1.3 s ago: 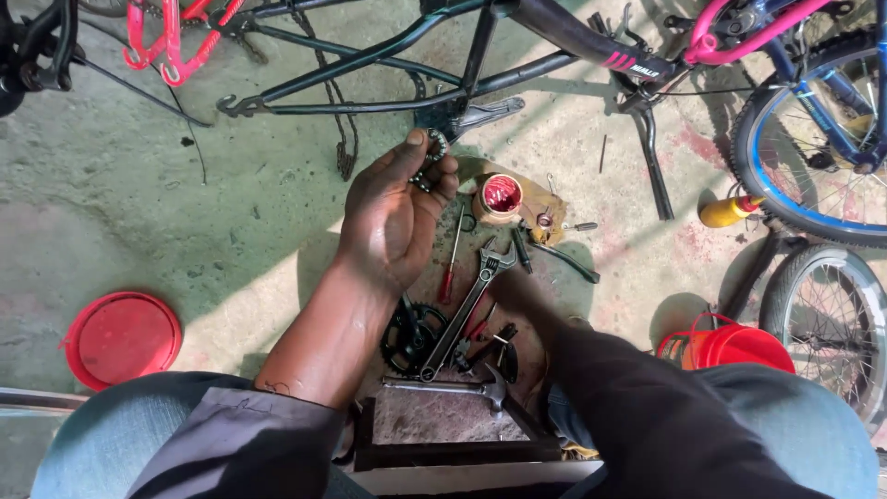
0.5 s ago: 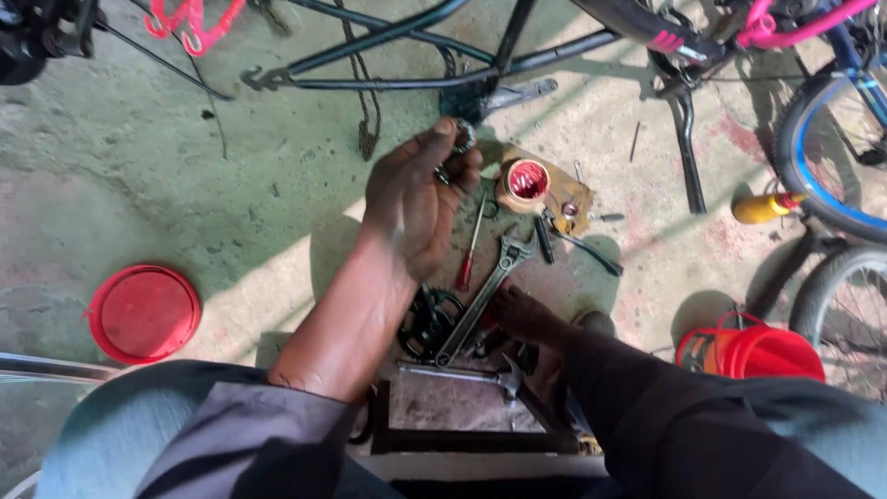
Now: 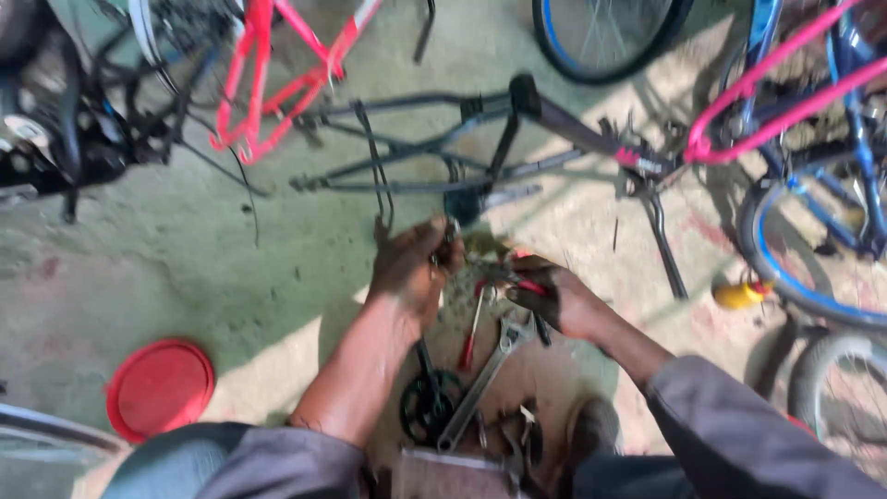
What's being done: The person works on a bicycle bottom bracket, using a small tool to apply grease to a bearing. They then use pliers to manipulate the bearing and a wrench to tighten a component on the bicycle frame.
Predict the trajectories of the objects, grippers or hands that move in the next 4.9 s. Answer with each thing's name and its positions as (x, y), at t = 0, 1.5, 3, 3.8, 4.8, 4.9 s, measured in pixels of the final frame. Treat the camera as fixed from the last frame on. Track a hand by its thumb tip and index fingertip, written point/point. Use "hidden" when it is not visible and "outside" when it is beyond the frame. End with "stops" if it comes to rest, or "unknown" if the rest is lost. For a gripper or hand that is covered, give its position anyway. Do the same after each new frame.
caged ball bearing ring: (450, 233) (494, 284) (469, 253) (472, 243) (472, 296) (480, 305)
red-handled pliers: (513, 280) (525, 261) (525, 292) (542, 232) (569, 348) (594, 324)
left hand: (435, 227)/(444, 226) (499, 267)/(494, 274) (461, 249)/(471, 258) (468, 237)/(470, 250) (473, 290)/(482, 307) (478, 302)/(485, 316)
right hand: (517, 297)/(511, 289) (500, 284)/(505, 291) (538, 324)/(525, 329) (534, 258)/(551, 289) (567, 352)/(582, 348) (582, 348)/(595, 345)

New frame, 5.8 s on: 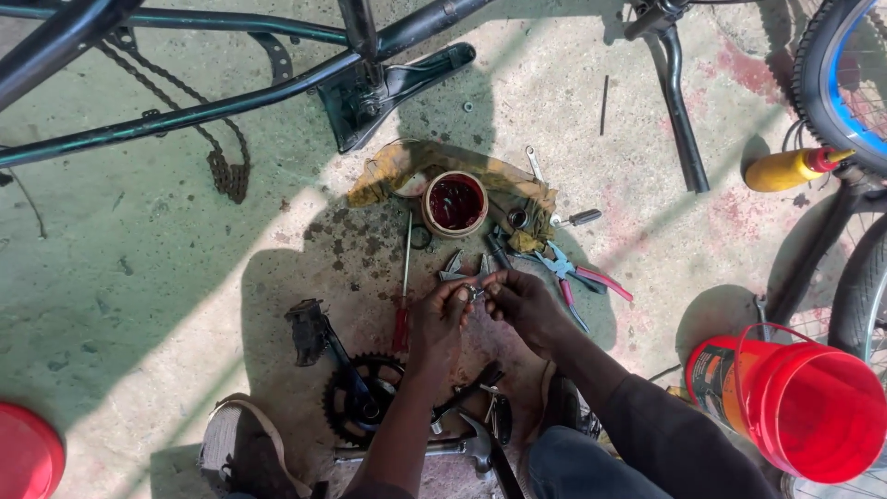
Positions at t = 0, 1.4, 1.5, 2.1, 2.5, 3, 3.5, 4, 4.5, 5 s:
caged ball bearing ring: (474, 291) (475, 294) (475, 295) (466, 300) (464, 298) (465, 297) (486, 295) (510, 291) (471, 281) (467, 283)
left hand: (459, 292)/(475, 286) (472, 295)/(474, 300) (469, 294)/(472, 299) (461, 292)/(467, 297) (460, 291)/(467, 299) (457, 289)/(466, 297) (483, 291)/(488, 294) (510, 295)/(510, 292) (466, 279)/(471, 285) (463, 279)/(468, 283)
right hand: (492, 287)/(485, 288) (486, 292)/(482, 297) (485, 293)/(482, 296) (526, 275)/(529, 277) (552, 302)/(588, 282) (568, 306)/(591, 291) (505, 291)/(481, 303) (507, 274)/(480, 293) (533, 201)/(524, 206) (506, 199)/(502, 218)

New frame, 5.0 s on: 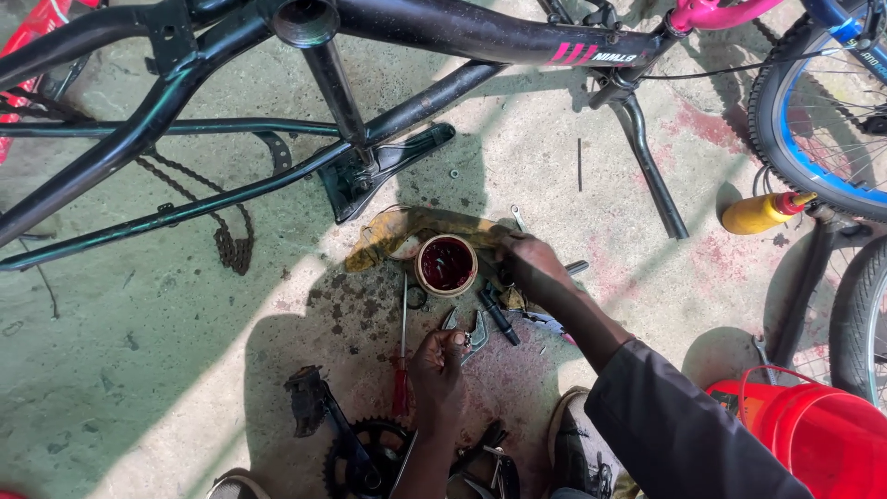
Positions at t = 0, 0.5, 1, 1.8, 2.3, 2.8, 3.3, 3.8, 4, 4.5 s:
caged ball bearing ring: (463, 340) (377, 334) (376, 334) (379, 335) (390, 340) (429, 353) stops
greasy yellow rag: (449, 226) (449, 226) (432, 231) (428, 177) (460, 239) stops
round white lid holding washers: (405, 248) (405, 248) (405, 248) (405, 248) (472, 189) (513, 337) (462, 338) stops
left hand: (458, 337)/(464, 339) (363, 333)/(378, 334) (365, 335)/(381, 335) (367, 335)/(385, 340) (378, 339)/(392, 341) (418, 344)/(423, 351) (418, 348)/(427, 352) stops
right hand: (497, 250)/(495, 269) (437, 225)/(435, 235) (366, 245)/(374, 239) (399, 218)/(400, 216) (488, 180)/(504, 180) (536, 329)/(546, 335) (502, 325)/(505, 320) (464, 325)/(460, 326) (455, 328)/(452, 327) (454, 337)/(455, 334)

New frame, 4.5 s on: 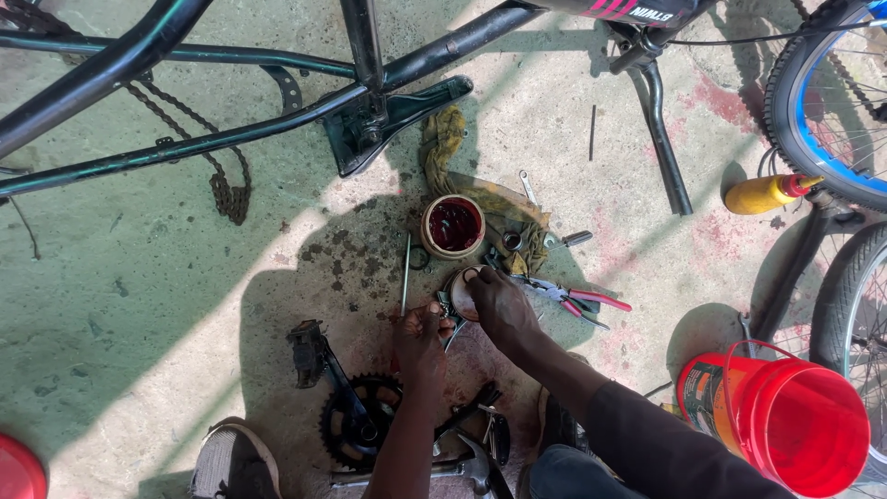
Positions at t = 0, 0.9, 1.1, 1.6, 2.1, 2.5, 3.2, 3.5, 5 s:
caged ball bearing ring: (442, 310) (445, 306) (450, 305) (450, 302) (462, 299) (462, 293) (473, 295) (473, 297) (474, 304)
red-handled pliers: (568, 295) (568, 295) (568, 295) (572, 302) (599, 305) (569, 281) (528, 327) stops
left hand: (432, 307)/(440, 311) (435, 305)/(442, 310) (442, 302)/(451, 308) (439, 297)/(452, 302) (454, 296)/(462, 302) (454, 290)/(465, 298) (458, 289)/(468, 300) (458, 288)/(466, 299) (470, 303)/(476, 296)
right hand: (467, 295)/(468, 293) (552, 270)/(556, 264) (557, 275)/(560, 270) (571, 311)/(589, 301) (590, 336)/(588, 336) (571, 326)/(554, 324) (535, 352)/(529, 347) stops

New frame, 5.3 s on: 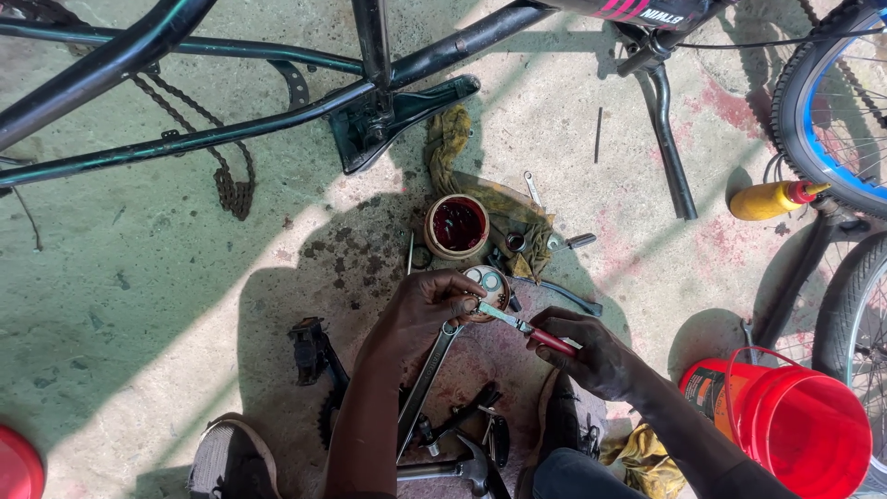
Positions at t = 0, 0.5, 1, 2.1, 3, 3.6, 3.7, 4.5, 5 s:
caged ball bearing ring: (473, 304) (474, 309) (459, 294) (512, 299) hidden hidden hidden (544, 266) (546, 270)
red-handled pliers: (528, 328) (523, 334) (586, 257) (612, 231) stops
dark metal bottom bracket cup: (516, 241) (516, 241) (516, 241) (516, 241) (516, 241) (522, 242) (525, 242) (495, 280) (494, 278)
left hand: (471, 298)/(478, 291) (468, 300)/(477, 294) (452, 289)/(454, 285) (495, 288)/(511, 285) (424, 291)/(430, 288) (447, 293)/(457, 290) (449, 292)/(455, 287) (480, 281)/(487, 261) (479, 281)/(486, 259)
right hand: (535, 347)/(533, 351) (531, 354)/(524, 355) (579, 284)/(593, 289) (516, 311)/(520, 294) (539, 267)/(551, 260) (510, 252)/(524, 229) (509, 251)/(528, 230) (533, 271)/(530, 254) (542, 268)/(547, 257)

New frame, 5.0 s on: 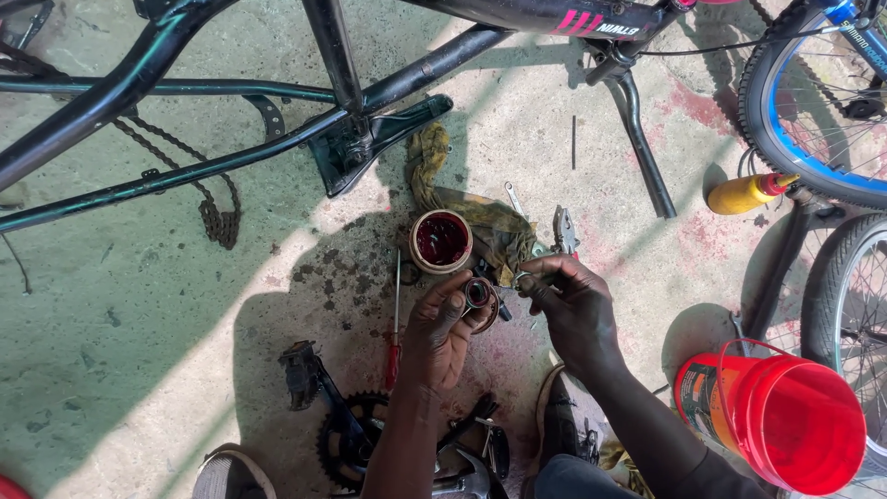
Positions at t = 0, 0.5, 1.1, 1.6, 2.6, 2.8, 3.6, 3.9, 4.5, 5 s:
caged ball bearing ring: (524, 283) (495, 292) (492, 298) (483, 289) (481, 295) (481, 294) (459, 286) (443, 283) (394, 281) (399, 284)
dark metal bottom bracket cup: (477, 292) (487, 295) (489, 300) (481, 291) (479, 297) (479, 296) (457, 289) (442, 284) (394, 284) (400, 285)
left hand: (460, 297)/(467, 274) (470, 298)/(477, 277) (473, 300)/(482, 281) (463, 292)/(472, 274) (459, 288)/(474, 279) (460, 288)/(474, 280) (439, 285)/(450, 272) (422, 285)/(435, 271) (373, 289)/(384, 271) (378, 290)/(388, 274)
right hand: (519, 281)/(524, 270) (495, 293)/(505, 282) (497, 293)/(499, 290) (496, 318)/(493, 295) (489, 339)/(487, 277) (487, 347)/(488, 291) (529, 266)/(529, 247) (540, 223)/(535, 216) (461, 258)/(472, 230) (450, 267)/(451, 251)

